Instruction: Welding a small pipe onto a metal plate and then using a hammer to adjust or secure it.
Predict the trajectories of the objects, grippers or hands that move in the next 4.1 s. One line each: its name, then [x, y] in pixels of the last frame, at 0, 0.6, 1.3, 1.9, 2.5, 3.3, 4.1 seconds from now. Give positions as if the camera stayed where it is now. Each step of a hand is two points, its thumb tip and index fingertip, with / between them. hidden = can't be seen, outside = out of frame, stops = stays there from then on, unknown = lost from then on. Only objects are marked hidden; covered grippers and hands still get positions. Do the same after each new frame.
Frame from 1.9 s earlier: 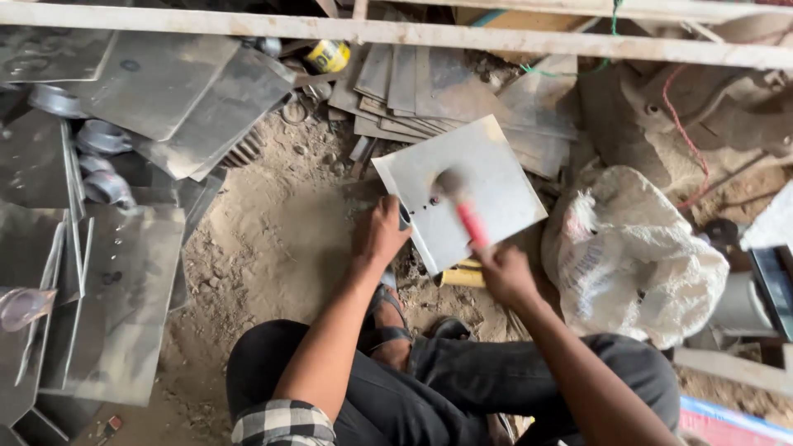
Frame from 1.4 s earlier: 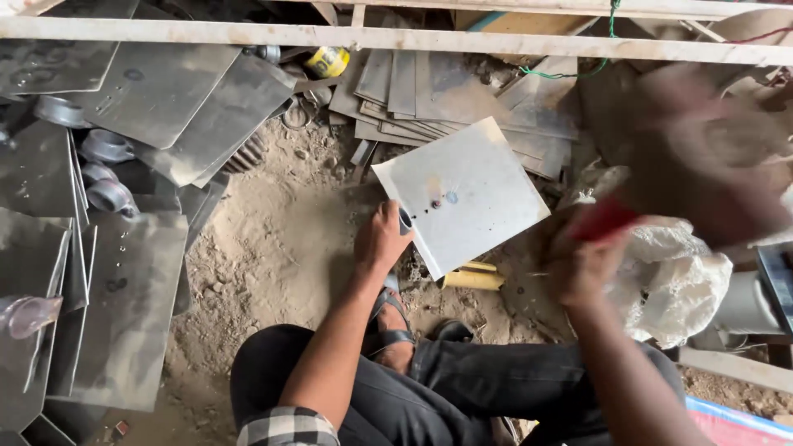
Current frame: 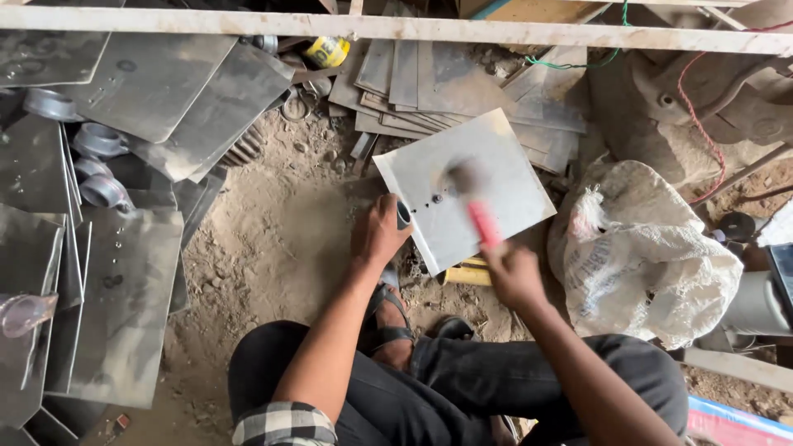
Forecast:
hammer with red-banded wooden handle: [482, 222] [494, 222] [476, 216] [479, 239] [467, 239] [571, 177] [665, 165]
right hand: [488, 245]/[499, 270] [500, 237]/[503, 264] [480, 239]/[489, 263] [477, 266]/[493, 289] [479, 258]/[497, 285] [558, 220]/[551, 242] [605, 198]/[572, 215]

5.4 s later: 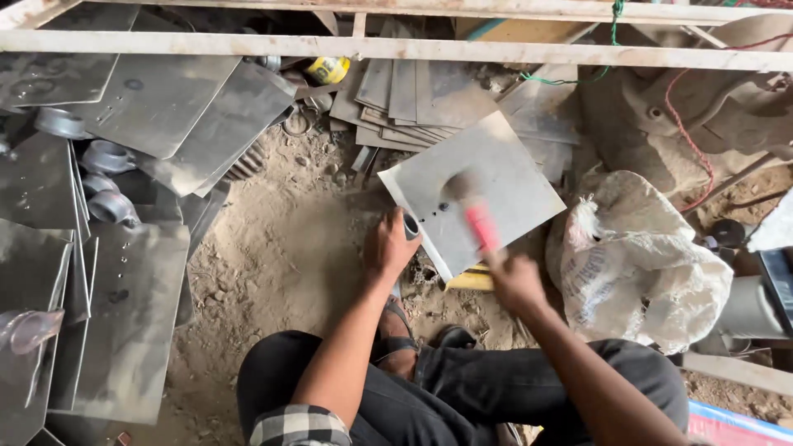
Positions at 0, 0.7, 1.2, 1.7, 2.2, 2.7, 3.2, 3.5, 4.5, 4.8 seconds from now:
hammer with red-banded wooden handle: [481, 225] [497, 222] [567, 240] [550, 242] [607, 230] [520, 233] [498, 236] [609, 208] [481, 226] [617, 208]
square metal plate with pipe socket: [471, 195] [466, 190] [460, 197] [463, 196] [466, 198] [467, 206] [481, 204] [468, 201] [452, 190] [450, 196]
left hand: [419, 231]/[406, 212] [417, 230]/[401, 211] [413, 224]/[400, 210] [413, 226]/[402, 209] [416, 224]/[406, 207] [419, 229]/[406, 210] [423, 232]/[411, 212] [418, 227]/[405, 210] [409, 226]/[395, 207] [403, 225]/[392, 211]
right hand: [499, 239]/[506, 260] [493, 250]/[502, 269] [547, 261]/[537, 258] [498, 249]/[499, 257] [551, 252]/[555, 253] [518, 282]/[522, 269] [485, 272]/[498, 269] [568, 251]/[567, 256] [494, 263]/[498, 261] [570, 251]/[568, 250]

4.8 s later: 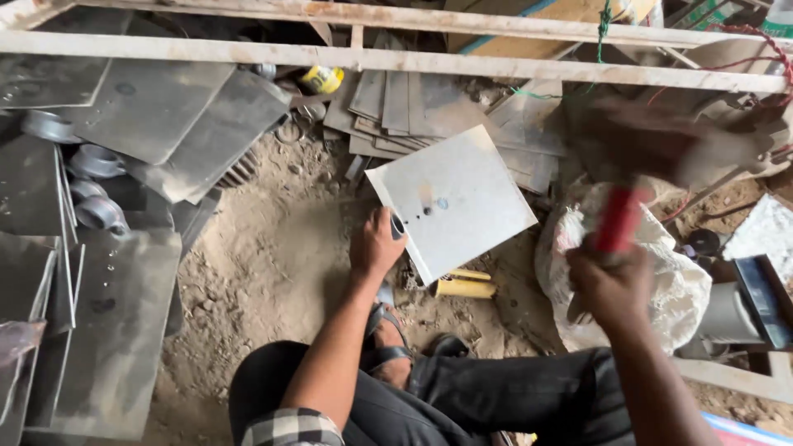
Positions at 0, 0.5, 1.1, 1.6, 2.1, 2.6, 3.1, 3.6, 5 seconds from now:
hammer with red-banded wooden handle: [618, 219] [527, 230] [524, 218] [525, 215] [475, 240] [596, 217] [658, 211] [571, 237] [578, 391]
square metal plate with pipe socket: [451, 203] [448, 202] [449, 214] [460, 185] [461, 216] [460, 212] [460, 214] [457, 204] [578, 277]
left hand: [403, 231]/[393, 216] [406, 227]/[393, 210] [408, 237]/[393, 218] [412, 236]/[396, 212] [412, 240]/[400, 219] [411, 239]/[400, 223] [409, 236]/[399, 222] [407, 231]/[396, 216] [404, 342]/[384, 316]
right hand: [571, 260]/[569, 259] [516, 273]/[520, 269] [517, 264]/[522, 257] [521, 276]/[532, 277] [478, 275]/[491, 270] [539, 237]/[544, 239] [583, 242]/[587, 243] [545, 288]/[551, 279] [571, 316]/[543, 288]

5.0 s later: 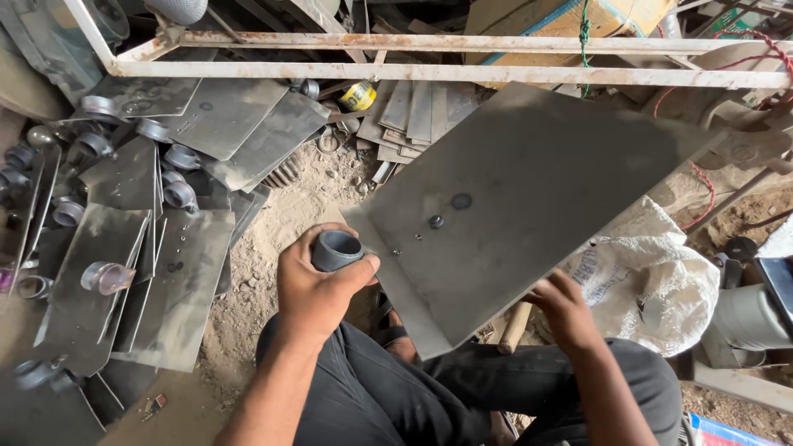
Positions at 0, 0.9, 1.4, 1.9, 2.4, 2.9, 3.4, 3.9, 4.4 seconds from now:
hammer with red-banded wooden handle: [520, 316] [542, 346] [542, 346] [542, 346] [542, 346] [542, 346] [542, 346] [542, 346] [530, 299]
square metal plate with pipe socket: [508, 211] [521, 259] [519, 253] [532, 250] [517, 238] [530, 207] [505, 257] [505, 207] [454, 188]
left hand: [369, 259]/[356, 240] [368, 243]/[346, 234] [370, 237]/[354, 234] [372, 246]/[354, 233] [390, 268]/[364, 235] [405, 291]/[382, 245] [407, 254]/[393, 219] [430, 184]/[415, 188] [372, 191]/[373, 189]
right hand: [545, 282]/[528, 264] [684, 253]/[652, 272] [681, 239]/[650, 240] [713, 240]/[676, 268] [669, 265]/[636, 253] [652, 299]/[612, 260] [613, 260]/[604, 257] [605, 196]/[584, 213] [531, 290]/[528, 284]

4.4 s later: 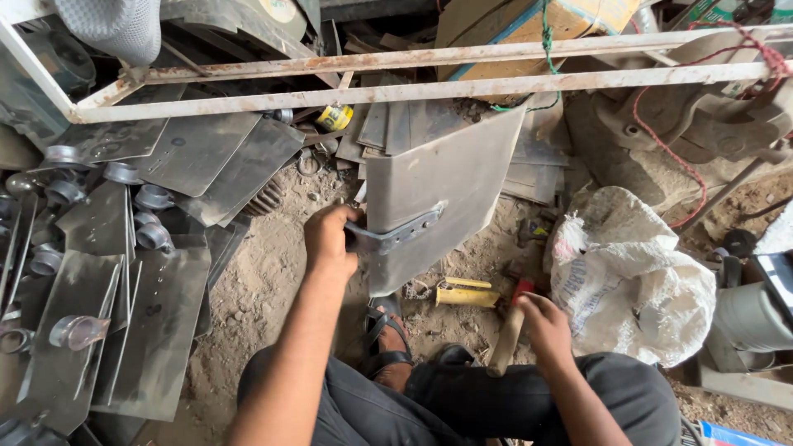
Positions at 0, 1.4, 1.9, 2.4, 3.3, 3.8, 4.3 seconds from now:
hammer with red-banded wooden handle: [515, 316] [519, 306] [522, 246] [472, 233] [492, 219] [491, 205] [473, 194]
square metal plate with pipe socket: [434, 202] [423, 232] [440, 225] [438, 229] [441, 221] stops
left hand: [350, 211]/[351, 210] [414, 245]/[407, 252] [394, 252]/[387, 245] [396, 252]/[382, 238] [398, 244]/[384, 238] [398, 249]/[382, 237] [397, 246]/[381, 230]
right hand: [525, 297]/[523, 291] [509, 319]/[512, 320] [521, 304]/[539, 272] [488, 263]/[488, 263] [490, 238]/[488, 246] [503, 228]/[500, 247] [481, 218]/[485, 239]

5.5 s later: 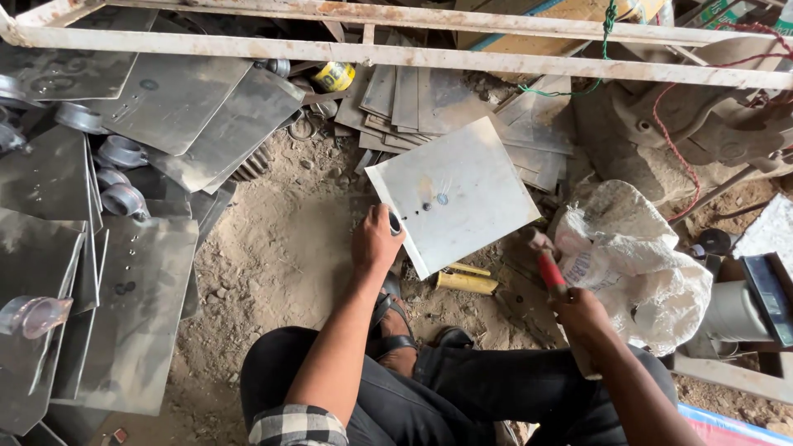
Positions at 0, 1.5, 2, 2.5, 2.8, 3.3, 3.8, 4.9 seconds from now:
hammer with red-banded wooden handle: [553, 275] [538, 300] stops
square metal plate with pipe socket: [452, 196] [460, 206] [464, 203] [469, 198] stops
left hand: [401, 226]/[388, 212] [410, 235]/[394, 193] [404, 240]/[388, 194] [433, 260]/[418, 214] [428, 260]/[412, 217] [426, 256]/[409, 215] stops
right hand: [549, 298]/[557, 302] [659, 365]/[664, 355] [606, 298]/[623, 285] [598, 279]/[591, 276] [603, 270]/[611, 271] [617, 268]/[642, 269] [633, 257]/[625, 265] [583, 284]/[580, 277]

